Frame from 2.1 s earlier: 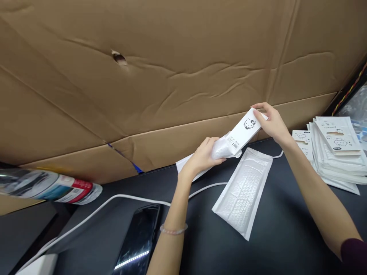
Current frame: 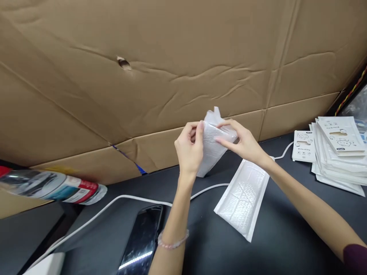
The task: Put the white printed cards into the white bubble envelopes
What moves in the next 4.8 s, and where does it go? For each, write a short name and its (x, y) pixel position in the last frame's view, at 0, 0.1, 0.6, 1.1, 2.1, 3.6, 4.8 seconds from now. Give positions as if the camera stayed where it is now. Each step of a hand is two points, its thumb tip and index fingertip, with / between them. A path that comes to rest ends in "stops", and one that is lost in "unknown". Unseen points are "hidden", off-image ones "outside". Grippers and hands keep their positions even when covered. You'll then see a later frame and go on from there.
white bubble envelope: (212, 145) (212, 143) (215, 153) (213, 151) (204, 166) stops
white bubble envelope: (243, 196) (243, 196) (243, 196) (243, 196) (222, 172) (198, 161) (203, 162)
white Hello Kitty printed card: hidden hidden hidden hidden (252, 190) (246, 126) (238, 124)
left hand: (203, 124)/(206, 129) (197, 122)/(201, 128) (205, 136)/(201, 119) (214, 133)/(215, 131) (245, 165)/(238, 143) (220, 152)/(215, 127) (214, 129)/(212, 134)
right hand: (216, 141)/(217, 128) (220, 136)/(223, 111) (227, 140)/(214, 133) (226, 138)/(226, 138) unknown

